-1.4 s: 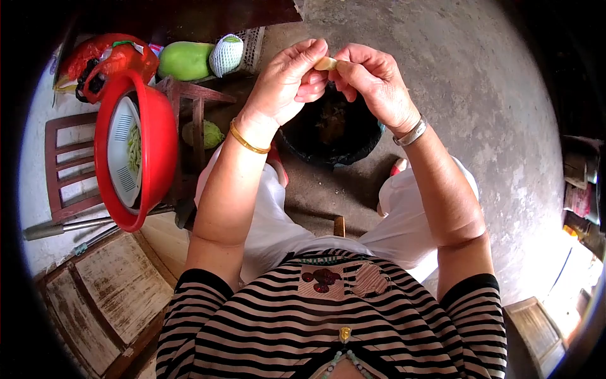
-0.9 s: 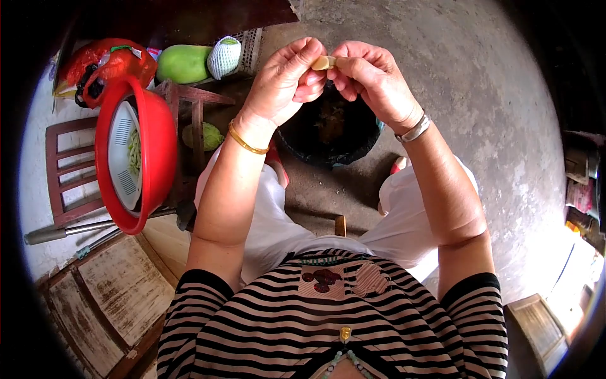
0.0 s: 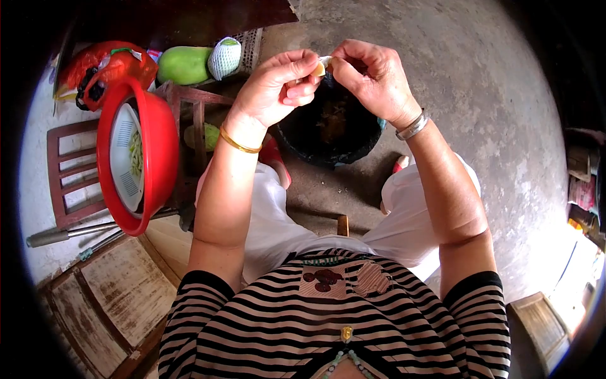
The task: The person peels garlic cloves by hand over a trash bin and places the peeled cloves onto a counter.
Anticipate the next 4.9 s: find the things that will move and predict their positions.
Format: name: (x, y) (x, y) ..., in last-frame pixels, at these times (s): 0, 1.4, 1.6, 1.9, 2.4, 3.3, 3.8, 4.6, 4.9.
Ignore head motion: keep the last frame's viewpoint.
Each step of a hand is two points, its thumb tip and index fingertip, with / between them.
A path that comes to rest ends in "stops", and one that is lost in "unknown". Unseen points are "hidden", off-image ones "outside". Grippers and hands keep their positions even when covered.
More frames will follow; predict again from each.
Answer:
pale garlic clove: (319, 68) (300, 62) (296, 58) (298, 56) (305, 58) (313, 58) (314, 64) (316, 68) (316, 69)
left hand: (308, 58)/(317, 67) (292, 64)/(303, 53) (287, 59)/(298, 51) (282, 58)/(299, 47) (292, 60)/(305, 51) (305, 59)/(313, 52) (304, 65)/(318, 54) (307, 67)/(318, 60) (308, 68)/(322, 60)
right hand: (335, 65)/(339, 65) (329, 74)/(337, 69) (327, 80)/(331, 76) (325, 83)/(324, 78) (322, 72)/(324, 64) (328, 67)/(330, 62) (338, 63)/(339, 60) (332, 61)/(336, 58) (336, 58)/(340, 55)

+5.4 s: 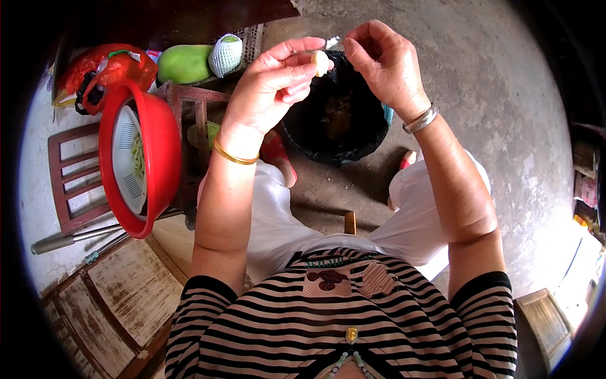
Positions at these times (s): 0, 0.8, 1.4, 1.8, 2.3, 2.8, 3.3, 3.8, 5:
left hand: (307, 66)/(322, 45) (303, 57)/(309, 46) (312, 60)/(318, 45) (312, 61)/(320, 42) (312, 58)/(319, 53) (311, 58)/(318, 51) (315, 56)/(311, 52) (313, 58)/(312, 55) (311, 64)/(312, 60)
right hand: (348, 46)/(351, 42) (323, 69)/(328, 67) (334, 65)/(338, 67) (335, 50)/(334, 50) (334, 56)/(331, 56) (333, 60)/(332, 59) (330, 60)/(332, 59) (332, 63)/(329, 62) (327, 69)/(327, 68)

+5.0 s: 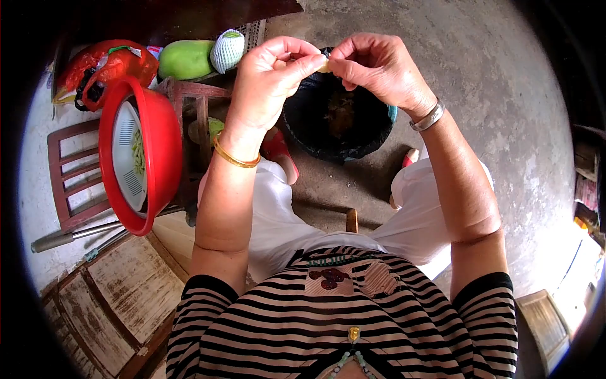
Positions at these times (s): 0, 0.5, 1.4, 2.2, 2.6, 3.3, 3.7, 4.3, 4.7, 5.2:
pale garlic clove: (325, 66) (324, 68) (323, 70) (324, 67) (320, 61) (318, 56) (323, 56) (328, 56) (321, 54) (302, 50)
left hand: (317, 59)/(317, 55) (317, 60)/(318, 55) (315, 62)/(315, 58) (318, 61)/(317, 55) (309, 52)/(311, 49) (297, 48)/(307, 48) (302, 49)/(315, 52) (319, 53)/(332, 49) (306, 52)/(326, 45) (285, 42)/(321, 44)
right hand: (333, 65)/(333, 64) (334, 69)/(330, 64) (331, 70)/(331, 69) (331, 67)/(331, 66) (333, 58)/(329, 62) (331, 55)/(326, 58) (338, 52)/(335, 55) (339, 51)/(336, 54) (347, 43)/(341, 47) (350, 37)/(350, 56)

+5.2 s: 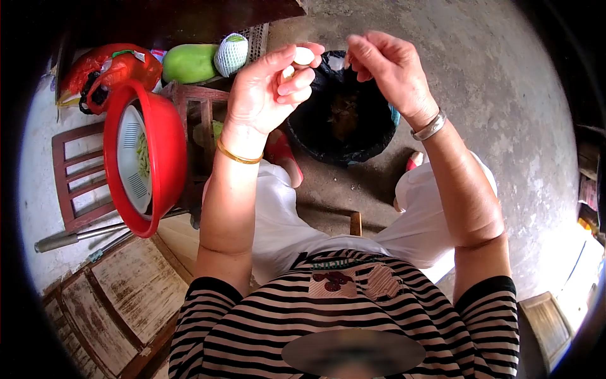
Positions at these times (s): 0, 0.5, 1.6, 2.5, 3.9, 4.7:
pale garlic clove: (303, 56) (305, 55) (325, 70) (327, 69) (324, 64) (328, 66)
left hand: (286, 48)/(322, 49) (290, 43)/(322, 61) (321, 58)/(330, 73) (324, 58)/(328, 71) (313, 49)/(325, 69) (328, 55)/(319, 67)
right hand: (351, 42)/(351, 60) (345, 60)/(339, 56) (339, 66)/(339, 66) (339, 66)/(338, 65) (342, 55)/(334, 61) (333, 71)/(334, 70)

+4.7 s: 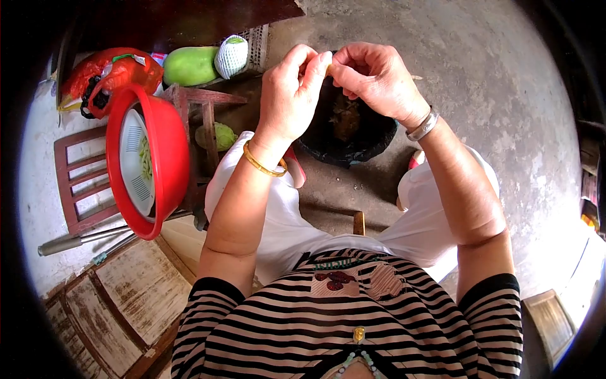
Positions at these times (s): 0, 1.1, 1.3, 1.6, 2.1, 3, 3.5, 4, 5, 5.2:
pale garlic clove: (328, 67) (322, 67) (323, 67) (312, 63) (312, 64) (330, 52) (329, 51) (332, 56) hidden hidden
left hand: (327, 56)/(318, 68) (316, 51)/(323, 68) (316, 52)/(325, 71) (304, 47)/(320, 70) (304, 50)/(318, 68) (318, 52)/(323, 66) (326, 58)/(330, 43) (324, 69)/(329, 52) (277, 37)/(281, 43) (271, 37)/(273, 42)
right hand: (332, 71)/(334, 71) (336, 66)/(335, 70) (339, 65)/(336, 68) (342, 61)/(338, 67) (341, 88)/(338, 87) (337, 60)/(335, 67) stops

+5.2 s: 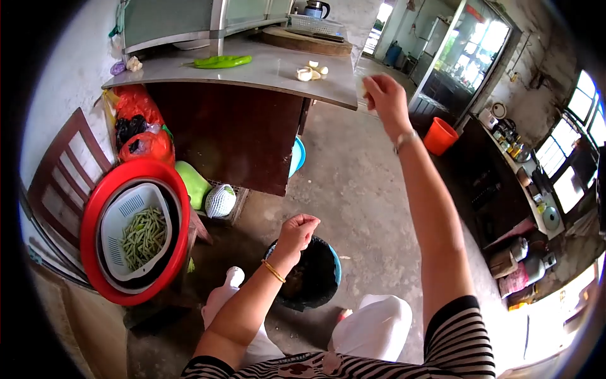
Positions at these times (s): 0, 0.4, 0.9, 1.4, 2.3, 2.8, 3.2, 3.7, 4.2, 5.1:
small unpeeled garlic clove: hidden hidden (298, 231) (328, 246) (329, 246) (329, 255) (327, 252) (326, 249) (327, 252) (324, 245)
left hand: (316, 222)/(315, 224) (288, 207)/(294, 211) (272, 205)/(305, 209) (320, 241)/(325, 237) (323, 247)/(329, 242) (322, 257)/(328, 255) (322, 253)/(327, 251) (320, 250)/(326, 246) (321, 252)/(327, 249) (321, 240)/(323, 236)
right hand: (366, 79)/(364, 84) (325, 69)/(331, 62) (328, 220)/(325, 216) (334, 248)/(328, 246) (334, 249)/(330, 248) (333, 256)/(328, 258) (331, 251)/(327, 254) stops

